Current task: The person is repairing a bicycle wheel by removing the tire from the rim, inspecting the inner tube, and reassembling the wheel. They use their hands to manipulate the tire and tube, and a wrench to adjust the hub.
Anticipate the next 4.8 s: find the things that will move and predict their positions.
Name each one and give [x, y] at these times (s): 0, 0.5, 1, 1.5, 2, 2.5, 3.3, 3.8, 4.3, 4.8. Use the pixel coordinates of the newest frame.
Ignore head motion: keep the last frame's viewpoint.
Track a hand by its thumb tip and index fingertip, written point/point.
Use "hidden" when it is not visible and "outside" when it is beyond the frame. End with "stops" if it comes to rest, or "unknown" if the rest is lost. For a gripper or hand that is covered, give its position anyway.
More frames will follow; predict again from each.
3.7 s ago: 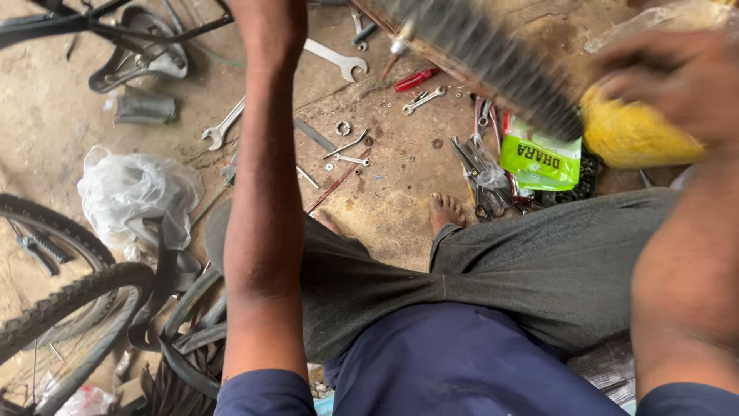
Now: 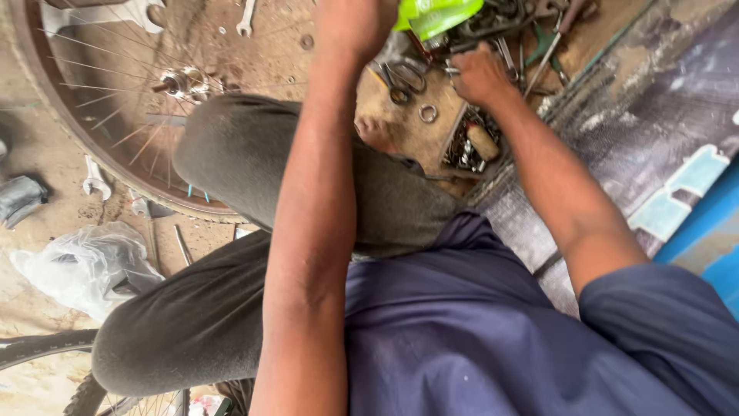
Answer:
rusty freewheel sprocket: hidden hidden outside outside [51, 331] [70, 297] outside outside outside outside
metal freewheel clamp wrench: hidden [441, 62] outside outside [92, 300] [88, 251] [43, 272] [1, 303] [46, 259] outside
green Dhara plastic packet: hidden outside [160, 63] stops
right hand: [459, 81]/[458, 78] [423, 42]/[428, 38] outside outside [131, 264]/[149, 276] [155, 236]/[142, 231] [62, 232]/[58, 216] [22, 311]/outside [124, 259]/[110, 231] [131, 209]/[158, 210]

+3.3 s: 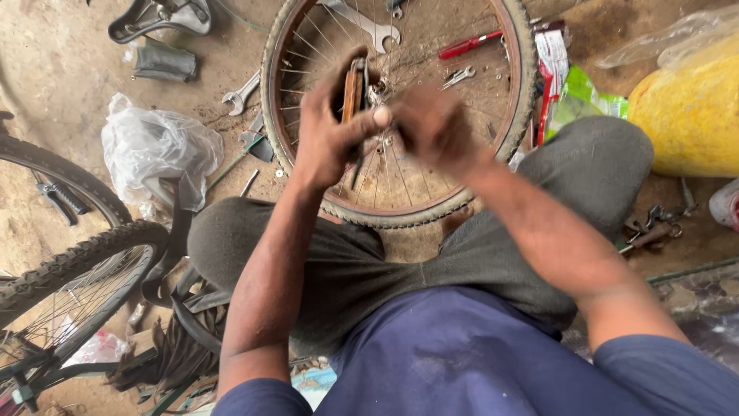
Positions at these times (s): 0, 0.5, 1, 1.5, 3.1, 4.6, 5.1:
rusty freewheel sprocket: [350, 97] [328, 67] [371, 102] [309, 55] hidden hidden hidden
metal freewheel clamp wrench: [365, 116] [361, 106] [387, 112] [341, 92] hidden [605, 1] [605, 1]
left hand: [381, 116]/[354, 45] [356, 83]/[364, 53] [399, 137]/[389, 50] [302, 68]/[342, 14] [438, 74]/[433, 85] [309, 41]/[322, 53] [299, 43]/[311, 61]
right hand: [383, 108]/[390, 100] [417, 129]/[412, 74] [388, 153]/[398, 133] [401, 134]/[388, 147] [618, 146]/[619, 144] [641, 80]/[660, 54] [419, 65]/[426, 41]

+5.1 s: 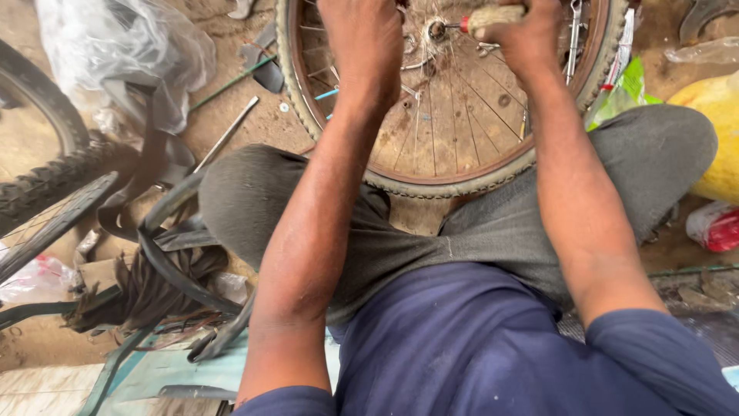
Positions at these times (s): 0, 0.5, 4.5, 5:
oil bottle with red nozzle: [494, 20] [478, 23] hidden [453, 4]
right hand: [480, 35]/[498, 9] [468, 38]/[484, 15] unknown

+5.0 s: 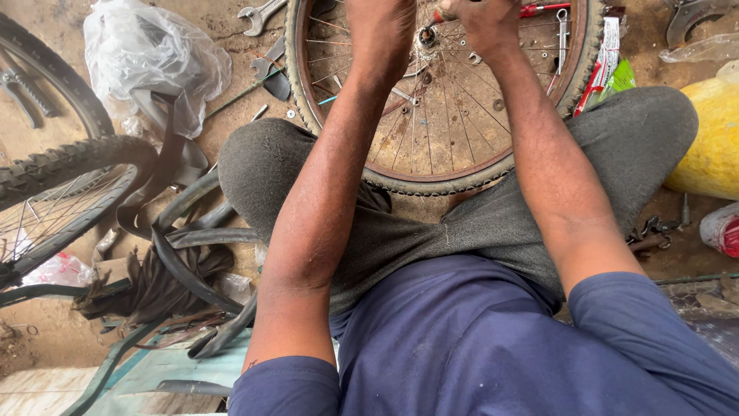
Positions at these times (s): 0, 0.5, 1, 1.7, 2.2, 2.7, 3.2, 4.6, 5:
rusty freewheel sprocket: hidden hidden hidden [435, 0] outside outside outside [473, 16] [476, 24]
oil bottle with red nozzle: [455, 8] [453, 9] [454, 5] outside outside outside outside outside outside
left hand: outside outside outside outside [402, 16]/outside [414, 17]/outside [430, 25]/outside outside/[478, 12] outside/[472, 16]
right hand: [449, 3]/[457, 7] [439, 11]/[460, 15] [446, 7]/[458, 13] outside outside outside [546, 10]/outside [552, 8]/outside outside

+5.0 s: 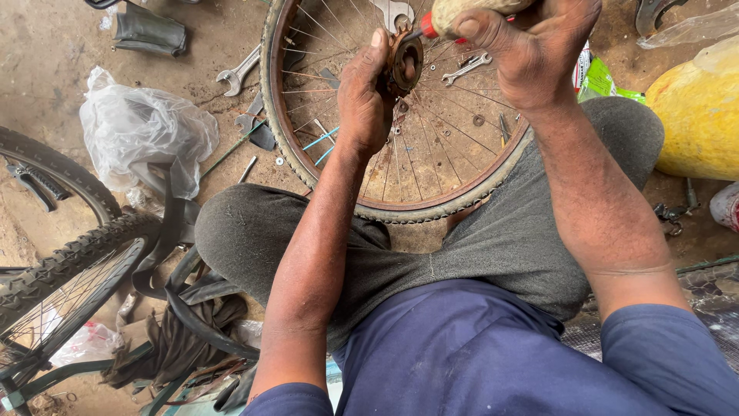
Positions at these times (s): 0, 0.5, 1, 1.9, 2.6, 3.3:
rusty freewheel sprocket: [404, 61] [413, 46] [403, 55] [400, 53] [404, 58] [404, 59]
left hand: [371, 38]/[401, 54] [436, 82]/[414, 62] [409, 97]/[403, 68] [410, 90]/[405, 64] [410, 95]/[408, 69] [405, 96]/[408, 72]
right hand: [467, 29]/[489, 6] [492, 5]/[501, 18] [474, 26]/[488, 26] [462, 33]/[475, 36] [460, 26]/[478, 37] [463, 21]/[477, 38]

